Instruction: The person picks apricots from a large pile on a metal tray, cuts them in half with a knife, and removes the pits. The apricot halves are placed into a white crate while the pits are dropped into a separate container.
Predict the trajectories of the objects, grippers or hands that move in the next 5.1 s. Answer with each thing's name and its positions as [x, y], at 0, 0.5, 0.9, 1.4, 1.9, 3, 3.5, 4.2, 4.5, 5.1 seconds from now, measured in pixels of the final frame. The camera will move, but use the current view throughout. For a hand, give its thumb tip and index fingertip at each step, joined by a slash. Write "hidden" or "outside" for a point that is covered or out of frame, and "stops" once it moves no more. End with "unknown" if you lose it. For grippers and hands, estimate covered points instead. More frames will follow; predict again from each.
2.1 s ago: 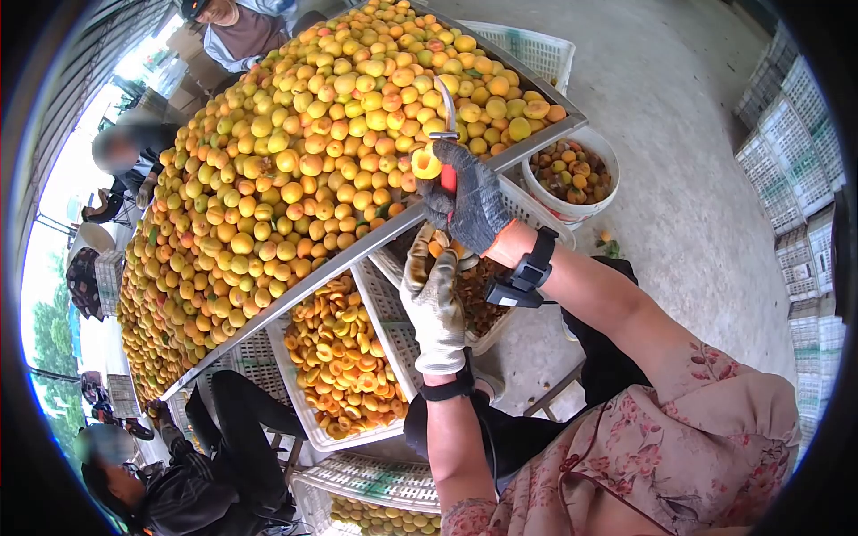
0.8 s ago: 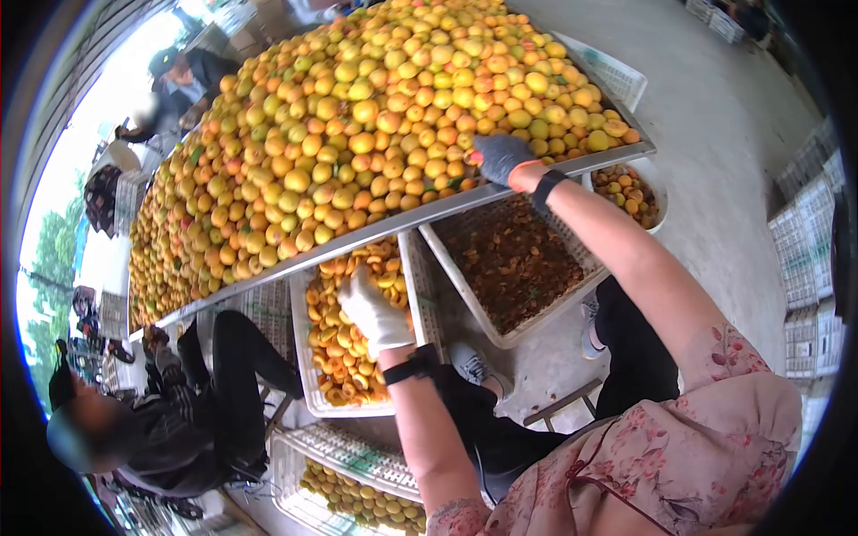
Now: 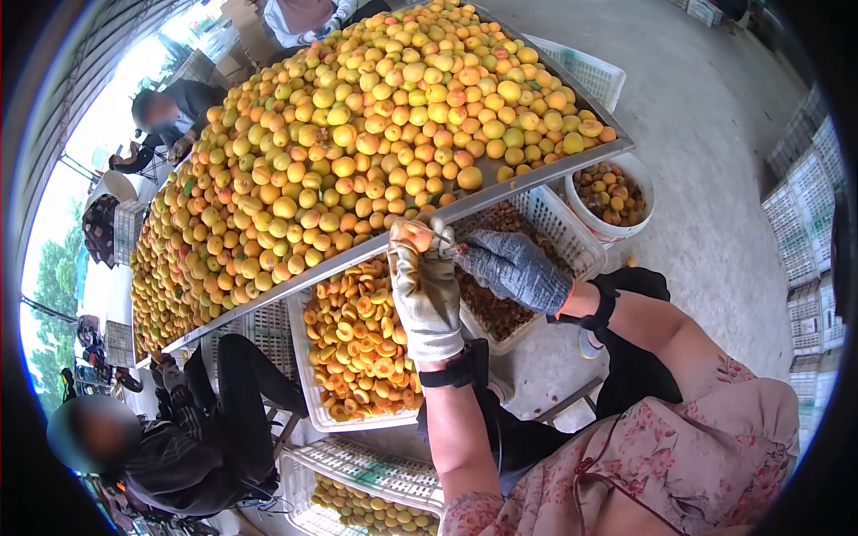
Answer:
curved knife with red handle: [453, 248] [458, 246] [456, 240] [459, 247] [463, 237] [468, 216] [513, 143] [521, 141] [469, 190] [475, 166]
orange blushed apricot: [417, 237] [422, 233] [429, 232] [435, 238] [442, 225] [461, 250] [488, 250] [503, 237] [484, 235] [350, 284]
apricot half: hidden hidden hidden hidden hidden hidden [496, 185] [507, 175] [489, 226] hidden
left hand: [402, 250]/[403, 221] [407, 241]/[415, 219] [419, 236]/[424, 217] [408, 240]/[432, 228] [428, 228]/[433, 217] [435, 239]/[465, 234] [457, 238]/[491, 240] [482, 225]/[488, 226] [483, 239]/[472, 221] [356, 287]/[327, 284]
right hand: [465, 261]/[462, 249] [469, 256]/[468, 247] [460, 247]/[459, 247] [463, 255]/[468, 251] [468, 245]/[468, 237] [462, 223]/[465, 221] [497, 163]/[490, 163] [516, 149]/[499, 158] [471, 206]/[475, 207] [471, 182]/[475, 170]

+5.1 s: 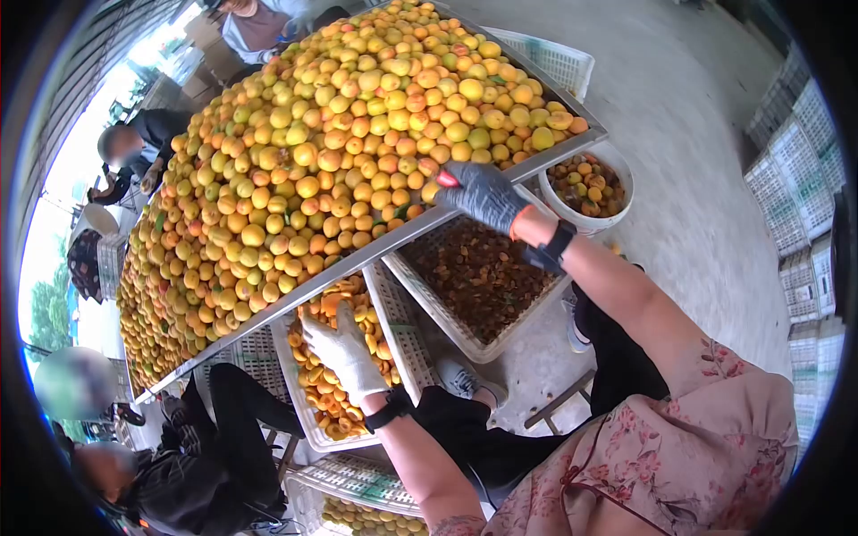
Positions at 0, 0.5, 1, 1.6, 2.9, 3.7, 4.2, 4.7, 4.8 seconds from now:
curved knife with red handle: [441, 176] [403, 173] [417, 258] [423, 264] [424, 268] [398, 213] [378, 215] [382, 267] [376, 290]
yellow apricot: [432, 192] [399, 214] [367, 260] [390, 258] [402, 261] [392, 262] hidden hidden hidden
left hand: [332, 311]/[303, 311] [372, 268]/[387, 243] [348, 283]/[355, 251] [370, 273]/[379, 250] [373, 261]/[402, 237] [372, 290]/[350, 282] [357, 291]/[352, 287] [368, 284]/[381, 271] [366, 297]/[380, 282]
right hand: [438, 194]/[442, 180] [412, 217]/[401, 200] [427, 277]/[427, 257] [430, 279]/[432, 271] [428, 278]/[420, 261] [420, 238]/[403, 229] [390, 241]/[382, 228] [385, 275]/[379, 260] [377, 295]/[373, 283]

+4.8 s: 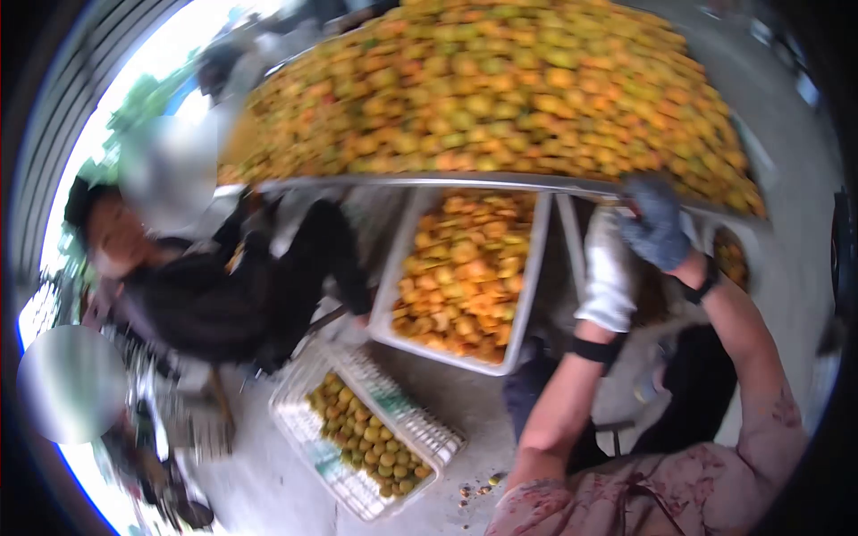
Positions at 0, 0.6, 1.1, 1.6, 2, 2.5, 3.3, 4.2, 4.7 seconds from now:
curved knife with red handle: [625, 209] [720, 149] [719, 149] [708, 154] [719, 152] [701, 169] [646, 242] [585, 216] [567, 106]
yellow apricot: hidden [642, 232] [645, 231] [654, 229] [658, 228] [649, 229] [624, 222] hidden hidden
apricot half: hidden [703, 197] [692, 184] [687, 180] [699, 182] [691, 190] hidden [587, 258] hidden
left hand: [610, 210]/[626, 207] [619, 202]/[659, 218] [621, 199]/[656, 217] [634, 200]/[652, 213] [644, 209]/[652, 214] [665, 227]/[657, 222] [614, 218]/[617, 199] [539, 197]/[481, 193] [569, 203]/[539, 189]
right hand: [622, 214]/[627, 202] [699, 181]/[694, 162] [699, 169]/[693, 148] [707, 163]/[692, 153] [698, 161]/[691, 160] [700, 167]/[691, 188] [640, 250]/[638, 222] [576, 226]/[581, 236] [568, 114]/[572, 107]

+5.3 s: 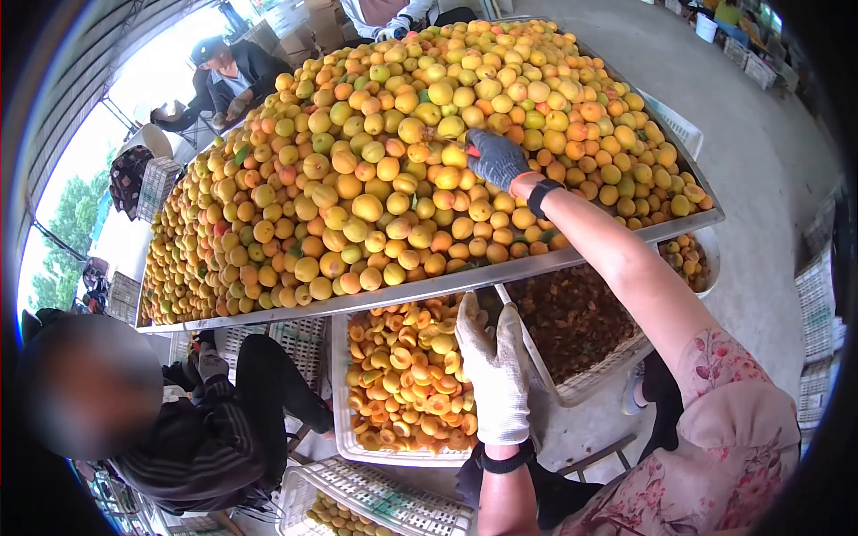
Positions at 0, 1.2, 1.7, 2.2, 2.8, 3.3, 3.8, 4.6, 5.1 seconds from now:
curved knife with red handle: [468, 147] [453, 156] [488, 136] [447, 157] [520, 285] [514, 313] [510, 313] [514, 371] [520, 362]
yellow-orange apricot: hidden hidden hidden hidden [485, 302] [494, 357] [485, 329] [468, 353] [479, 345]
left hand: [504, 313]/[474, 297] [515, 316]/[468, 301] [513, 335]/[477, 316] [516, 314]/[487, 296] [460, 339]/[464, 293] [445, 342]/[463, 313] [444, 341]/[471, 319] [411, 357]/[452, 326] [428, 354]/[466, 325]
right hand: [469, 160]/[471, 139] [452, 157]/[464, 145] [489, 149]/[492, 140] [445, 175]/[460, 157] [502, 320]/[488, 281] [499, 348]/[510, 303] [494, 349]/[504, 298] [533, 386]/[524, 363] [531, 376]/[524, 360]

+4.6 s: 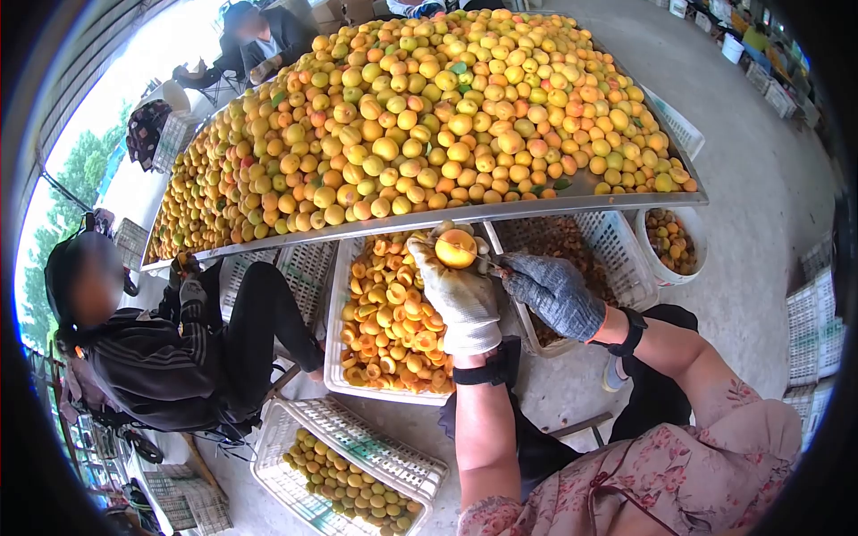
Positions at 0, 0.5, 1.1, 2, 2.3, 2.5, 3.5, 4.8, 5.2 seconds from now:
curved knife with red handle: [493, 269] [500, 267] [530, 259] [545, 237] [561, 233] [572, 233] [576, 256] [594, 214] [602, 189]
yellow-orange apricot: [456, 248] [467, 250] [481, 231] [527, 218] [548, 217] [560, 215] [514, 213] [586, 246] [560, 249]
left hand: [409, 245]/[445, 224] [423, 252]/[457, 234] [496, 234]/[471, 208] [504, 218]/[536, 218] [542, 215]/[547, 205] [549, 202]/[554, 205] [487, 199]/[525, 191] [572, 223]/[599, 241] [536, 225]/[579, 235]
right hand: [509, 284]/[503, 266] [509, 280]/[503, 268] [533, 250]/[532, 256] [552, 245]/[546, 243] [567, 243]/[560, 245] [577, 244]/[571, 241] [587, 269]/[587, 263] [585, 218]/[587, 215] [591, 201]/[579, 193]

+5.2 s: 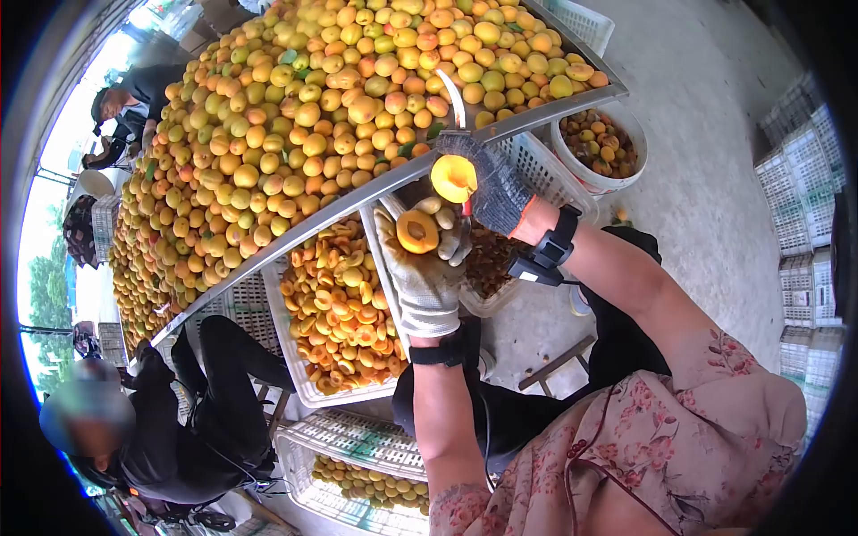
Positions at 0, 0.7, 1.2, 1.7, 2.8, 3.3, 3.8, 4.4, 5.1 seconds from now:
curved knife with red handle: [460, 131] [430, 132] [474, 99] [504, 98] [457, 131] [450, 163] [452, 179] [345, 122] [379, 176]
yellow-orange apricot: [417, 232] [413, 255] [442, 218] [471, 200] [432, 192] [409, 201] [332, 258] hidden hidden
apricot half: [453, 178] [412, 183] [444, 151] [481, 130] [425, 183] [403, 194] [331, 252] hidden hidden
left hand: [379, 215]/[434, 207] [383, 241]/[411, 227] [398, 206]/[425, 182] [434, 175]/[452, 173] [417, 184]/[405, 180] [396, 196]/[387, 197] [320, 255]/[330, 240] [348, 238]/[359, 218] [342, 222]/[355, 190]
right hand: [448, 153]/[434, 147] [417, 155]/[404, 143] [458, 115]/[449, 112] [498, 97]/[479, 95] [441, 151]/[443, 159] [436, 196]/[436, 183] [448, 213]/[452, 196] [359, 117]/[349, 110] [387, 221]/[374, 177]

